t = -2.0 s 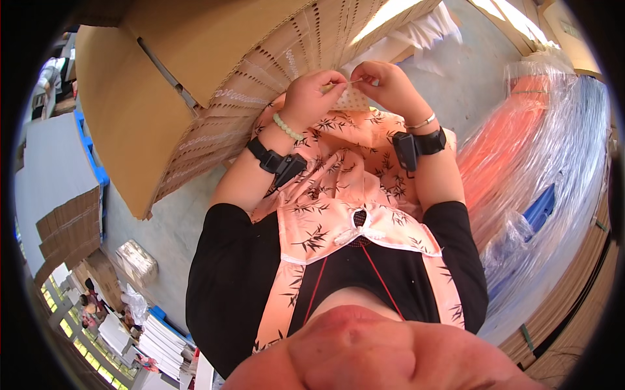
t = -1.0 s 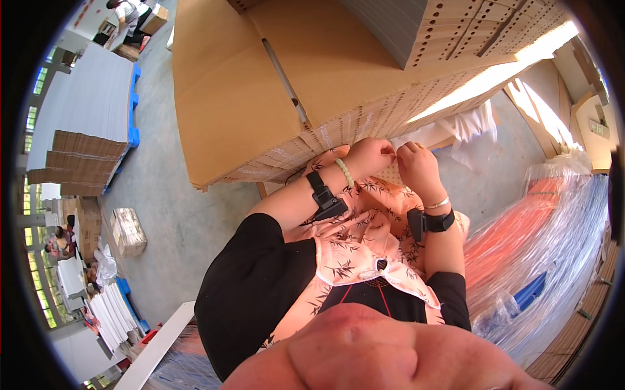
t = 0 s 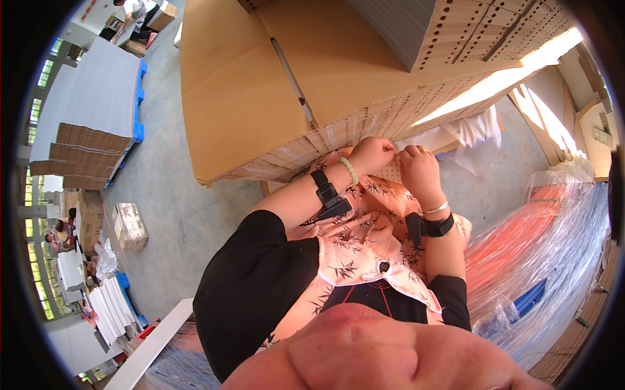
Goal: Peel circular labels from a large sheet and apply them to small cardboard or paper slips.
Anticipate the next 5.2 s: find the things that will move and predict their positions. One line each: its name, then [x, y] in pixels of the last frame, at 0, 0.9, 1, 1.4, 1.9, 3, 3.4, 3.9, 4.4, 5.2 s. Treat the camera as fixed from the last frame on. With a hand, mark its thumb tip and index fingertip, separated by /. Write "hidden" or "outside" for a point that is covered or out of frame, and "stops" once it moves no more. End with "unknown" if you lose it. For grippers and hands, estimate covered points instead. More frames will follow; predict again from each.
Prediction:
sheet of round white labels: [391, 171] [391, 169] [391, 170] [394, 171] [389, 171] [375, 178] [372, 179] [388, 176] [398, 166] [398, 164]
right hand: [404, 163]/[402, 158] [402, 160]/[401, 157] [402, 160]/[402, 157] [404, 157]/[406, 154] [401, 157]/[402, 154] [383, 117]/[387, 114] [380, 116]/[386, 113] [381, 111]/[404, 115] [418, 148]/[416, 141] [406, 152]/[404, 146]

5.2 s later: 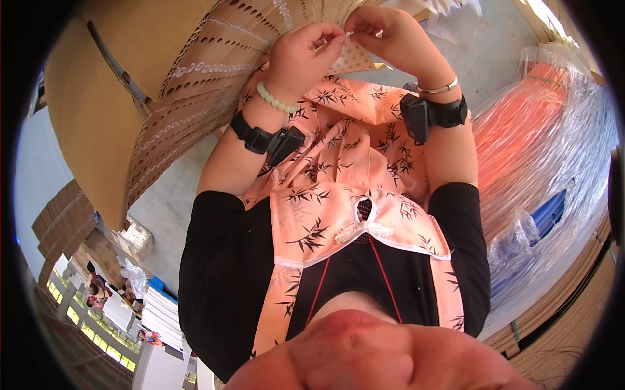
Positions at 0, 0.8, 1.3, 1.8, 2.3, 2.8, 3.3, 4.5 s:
sheet of round white labels: [350, 56] [357, 69] [355, 67] [356, 67] [353, 62] [356, 65] [352, 71] [360, 71]
left hand: [341, 41]/[338, 33] [351, 44]/[346, 38] [352, 45]/[349, 40] [350, 45]/[347, 40] [349, 40]/[348, 38] [348, 44]/[344, 42] [348, 42]/[343, 39] [358, 45]/[351, 42]
right hand: [356, 36]/[350, 30] [361, 41]/[359, 38] [362, 41]/[360, 39] [362, 42]/[363, 41] [366, 42]/[364, 39] [368, 29]/[365, 25] [314, 4]/outside outside

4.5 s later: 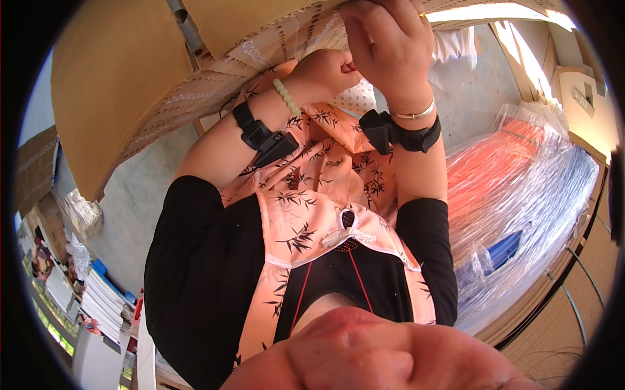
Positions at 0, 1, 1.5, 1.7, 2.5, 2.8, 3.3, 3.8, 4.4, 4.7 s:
sheet of round white labels: [355, 97] [364, 86] [384, 72] [401, 63] [366, 75] [368, 73] [365, 69] [365, 76] [367, 84] [357, 78]
left hand: [361, 72]/[354, 68] [364, 70]/[362, 67] [358, 55]/[360, 52] [361, 55]/[368, 51] [358, 71]/[363, 63] [354, 65]/[359, 48] [352, 71]/[355, 61] [358, 71]/[362, 62] [355, 78]/[359, 63] [354, 76]/[356, 63]
right hand: [353, 12]/[348, 2] [383, 76]/[388, 64] [421, 67]/[423, 64] [440, 67]/[443, 65] [370, 77]/[372, 63] [370, 77]/[374, 73] [372, 71]/[376, 52] [367, 81]/[370, 74] [368, 94]/[373, 75] [371, 92]/[376, 75]

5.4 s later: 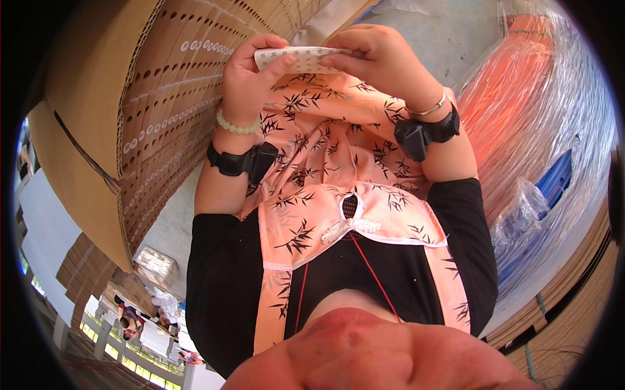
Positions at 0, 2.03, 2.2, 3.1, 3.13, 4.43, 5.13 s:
sheet of round white labels: [302, 60] [312, 62] [313, 63] [307, 65] [308, 65] [327, 74] [326, 48]
left hand: [288, 57]/[283, 45] [304, 56]/[303, 48] [304, 55]/[303, 47] [301, 50]/[306, 42] [301, 49]/[306, 42] [316, 45]/[307, 39] [298, 43]/[298, 34]
right hand: [323, 63]/[326, 50] [317, 53]/[314, 45] [317, 50]/[316, 42] [312, 47]/[310, 41] [313, 47]/[310, 41] [215, 21]/[205, 22] [272, 1]/outside

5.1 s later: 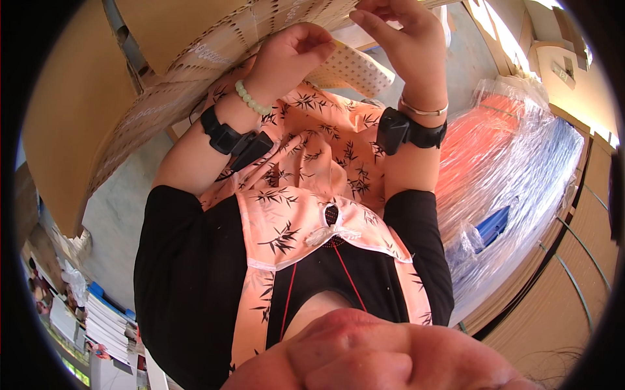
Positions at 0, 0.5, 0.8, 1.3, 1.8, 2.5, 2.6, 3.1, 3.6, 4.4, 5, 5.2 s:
sheet of round white labels: [352, 69] [341, 52] [339, 53] [335, 64] [332, 83] [330, 84] [330, 85] [338, 80] [349, 60] [341, 59] [331, 56] [327, 57]
left hand: [332, 54]/[334, 46] [323, 42]/[326, 34] [322, 43]/[326, 34] [320, 39]/[325, 35] [333, 51]/[338, 48] [335, 40]/[340, 48] [337, 45]/[341, 51] [336, 55]/[339, 54] [313, 41]/[317, 33] [319, 45]/[322, 36] [312, 39]/[322, 32] [308, 37]/[316, 32]
right hand: [355, 12]/[364, 7] [345, 42]/[345, 32] [349, 36]/[350, 29] [353, 38]/[351, 31] outside outside outside outside [363, 46]/[369, 29] [355, 41]/[355, 38] [351, 41]/[353, 36] [347, 40]/[348, 35]

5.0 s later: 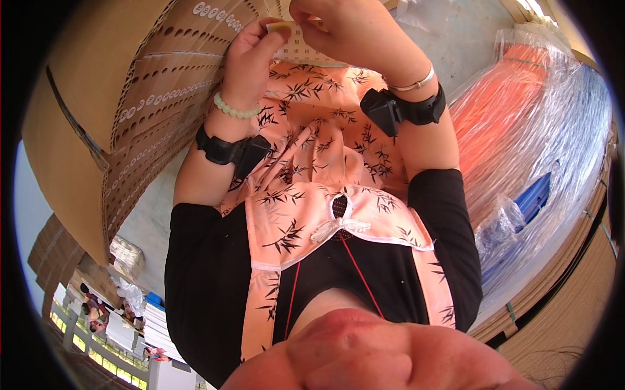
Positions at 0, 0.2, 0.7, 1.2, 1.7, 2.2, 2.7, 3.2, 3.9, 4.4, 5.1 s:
sheet of round white labels: [301, 44] [297, 46] [308, 74] [315, 71] [318, 70] [314, 73] [315, 74] [312, 75] [315, 74] [312, 75] [330, 57]
left hand: [279, 33]/[286, 23] [275, 32]/[282, 24] [299, 38]/[303, 27] [308, 37]/[314, 34] [314, 36]/[316, 34] [311, 36]/[311, 33] [317, 40]/[311, 27] [313, 42]/[310, 26] [315, 45]/[313, 26] [318, 44]/[314, 30] [313, 46]/[316, 42]
right hand: [309, 22]/[310, 17] [304, 23]/[303, 18] [234, 12]/[221, 1] outside outside outside outside outside [235, 2]/outside outside outside

